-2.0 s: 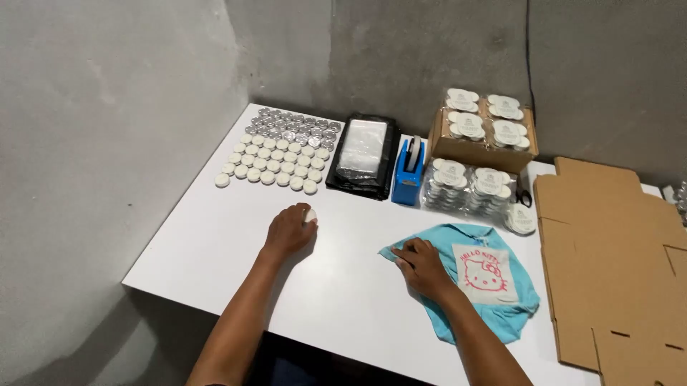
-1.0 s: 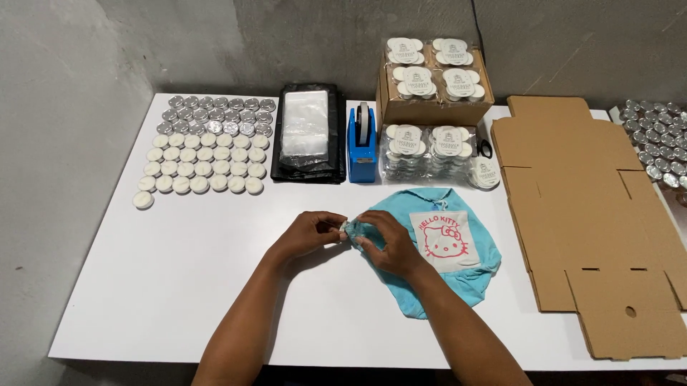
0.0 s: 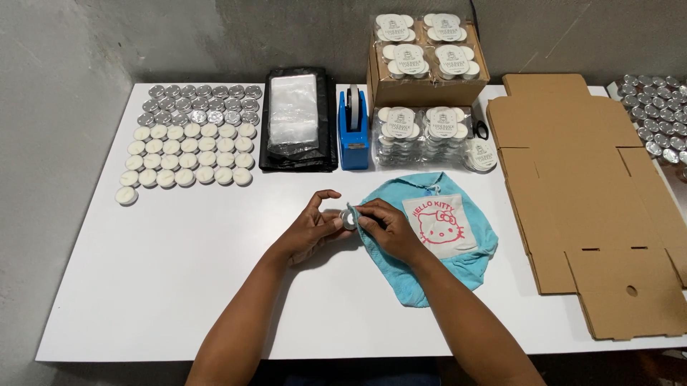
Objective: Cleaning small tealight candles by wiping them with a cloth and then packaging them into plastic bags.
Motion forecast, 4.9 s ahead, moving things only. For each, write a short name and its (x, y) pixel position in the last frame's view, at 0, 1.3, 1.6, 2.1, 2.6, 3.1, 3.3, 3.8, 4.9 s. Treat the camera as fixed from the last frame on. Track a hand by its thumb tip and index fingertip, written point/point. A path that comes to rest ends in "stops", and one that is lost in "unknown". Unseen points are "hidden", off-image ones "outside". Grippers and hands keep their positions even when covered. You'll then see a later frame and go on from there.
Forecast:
white tealight candle: (349, 219) (352, 220) (353, 219) (348, 211) (353, 217) (357, 223) (355, 215) (350, 189) (350, 184)
left hand: (342, 222)/(339, 197) (355, 219)/(356, 210) (351, 220)/(353, 207) (346, 209)/(345, 198) (358, 216)/(355, 204) (357, 225)/(358, 212) (351, 220)/(349, 200) (351, 197)/(345, 175) (135, 203)/(103, 200)
right hand: (362, 217)/(354, 208) (356, 219)/(353, 209) (364, 213)/(357, 206) (355, 219)/(354, 210) (357, 218)/(353, 207) (368, 211)/(359, 207) (363, 213)/(358, 209) (388, 198)/(384, 197) (380, 201)/(378, 200)

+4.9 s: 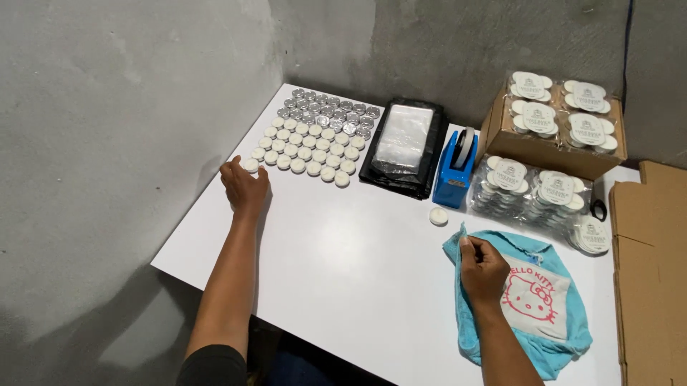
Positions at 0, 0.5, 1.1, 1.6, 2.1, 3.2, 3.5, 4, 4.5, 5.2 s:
white tealight candle: (250, 165) (254, 170) (375, 200) (442, 243) (432, 249) (432, 237) (433, 238) (432, 245) stops
blue Hello Kitty cloth: (520, 300) (520, 298) (521, 303) (523, 299) (514, 290) stops
left hand: (260, 171)/(240, 161) (261, 174)/(246, 170) (374, 209)/(368, 190) (432, 253)/(435, 236) (430, 261)/(435, 246) (429, 241)/(425, 233) (434, 242)/(427, 236) (432, 250)/(429, 241) (433, 258)/(432, 245) (435, 256)/(433, 246)
right hand: (467, 240)/(464, 239) (466, 239)/(462, 239) (456, 245)/(450, 242) (455, 243)/(450, 237) (443, 245)/(437, 241) (440, 248)/(441, 243) (438, 248)/(439, 241) (437, 250)/(439, 237) (439, 252)/(439, 235) (444, 250)/(442, 242)

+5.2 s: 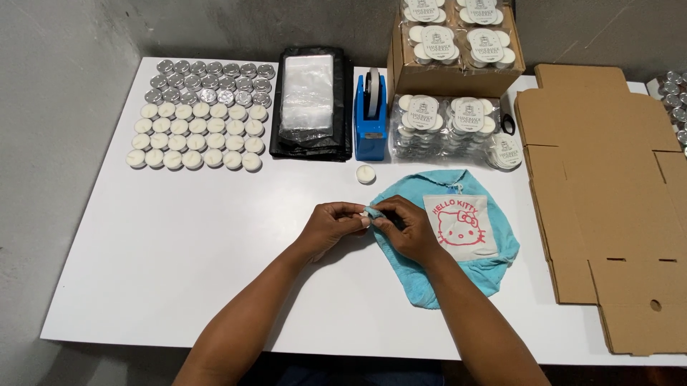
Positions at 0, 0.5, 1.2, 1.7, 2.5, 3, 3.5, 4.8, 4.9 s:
white tealight candle: (365, 218) (365, 210) (367, 214) (341, 186) (342, 173) stops
white tealight candle: (251, 162) (251, 162) (251, 162) (251, 162) (251, 162) (249, 163) (252, 167) (351, 221) (354, 222)
left hand: (370, 224)/(366, 211) (370, 221)/(364, 207) (371, 224)/(368, 208) (345, 193)/(338, 175) (319, 179)/(306, 162) (256, 170)/(239, 153) (260, 173)/(248, 165) (358, 231)/(360, 214) (362, 234)/(364, 217)
right hand: (377, 216)/(373, 208) (375, 218)/(372, 216) (381, 207)/(371, 201) (388, 208)/(388, 204) (383, 212)/(385, 208) (380, 215)/(384, 210) (379, 216)/(383, 211) (365, 223)/(359, 219) (367, 220)/(361, 218)

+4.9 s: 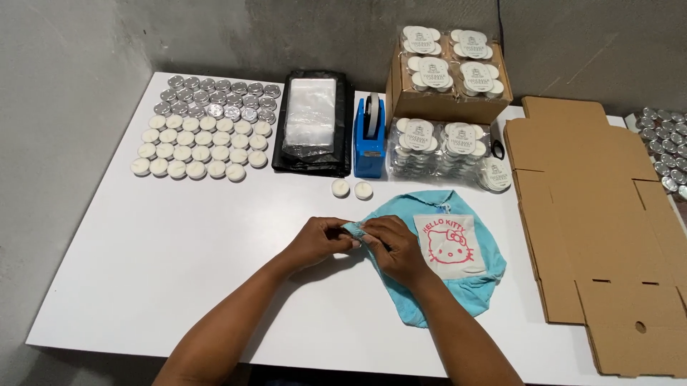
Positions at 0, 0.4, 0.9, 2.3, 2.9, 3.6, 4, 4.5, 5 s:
white tealight candle: (351, 234) (358, 236) (355, 225) (361, 234) (357, 222) (359, 228) (364, 238) (315, 194) (320, 187)
left hand: (358, 247)/(361, 230) (358, 244)/(355, 218) (359, 229)/(357, 215) (360, 244)/(358, 219) (358, 228)/(355, 213) (360, 236)/(355, 220) (362, 252)/(362, 229) (316, 204)/(310, 187) (322, 196)/(312, 176)
right hand: (364, 232)/(359, 230) (375, 225)/(365, 227) (364, 234)/(363, 230) (376, 224)/(368, 228) (369, 229)/(366, 234) (369, 229)/(364, 230) (376, 225)/(368, 229) (384, 216)/(376, 221) (380, 219)/(373, 223)

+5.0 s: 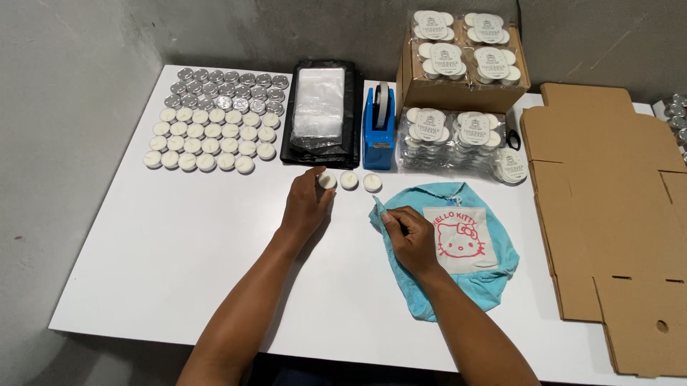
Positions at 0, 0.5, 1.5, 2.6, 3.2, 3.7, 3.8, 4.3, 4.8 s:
white tealight candle: (245, 165) (244, 166) (277, 179) (363, 226) (369, 229) (367, 222) (367, 222) (362, 210) (369, 219)
left hand: (330, 189)/(320, 169) (254, 175)/(237, 161) (282, 185)/(268, 172) (358, 235)/(363, 221) (365, 242)/(360, 224) (364, 232)/(364, 212) (364, 231)/(364, 211) (365, 220)/(358, 206) (374, 231)/(370, 216)
right hand: (388, 213)/(381, 217) (387, 213)/(380, 219) (385, 215)/(379, 220) (373, 227)/(369, 226) (384, 219)/(373, 222) (383, 220)/(372, 218) (382, 221)/(373, 218) (376, 224)/(374, 220) (380, 219)/(376, 214)

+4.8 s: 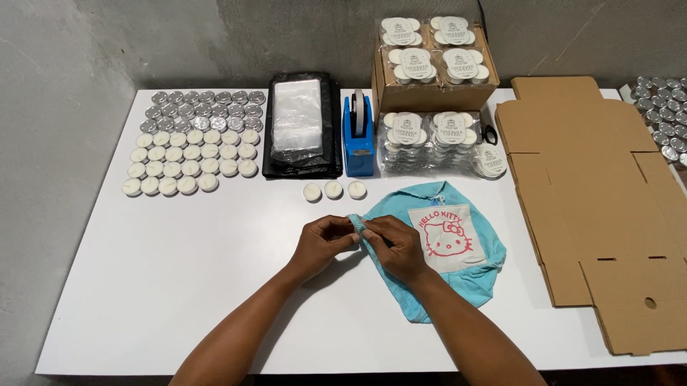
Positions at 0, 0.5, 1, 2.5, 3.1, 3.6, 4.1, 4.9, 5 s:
white tealight candle: (354, 228) (358, 232) (354, 227) (355, 232) (304, 193) (287, 192) (288, 194) hidden hidden
left hand: (362, 239)/(357, 224) (359, 245)/(359, 223) (354, 235)/(353, 217) (355, 243)/(355, 223) (306, 202)/(296, 186) (290, 199)/(280, 186) (290, 203)/(279, 185) (295, 158)/(294, 144) (293, 159)/(292, 150)
right hand: (365, 227)/(362, 222) (372, 223)/(364, 219) (369, 226)/(362, 226) (367, 226)/(363, 224) (373, 219)/(369, 221) (373, 221)/(369, 221) (386, 223)/(380, 224) stops

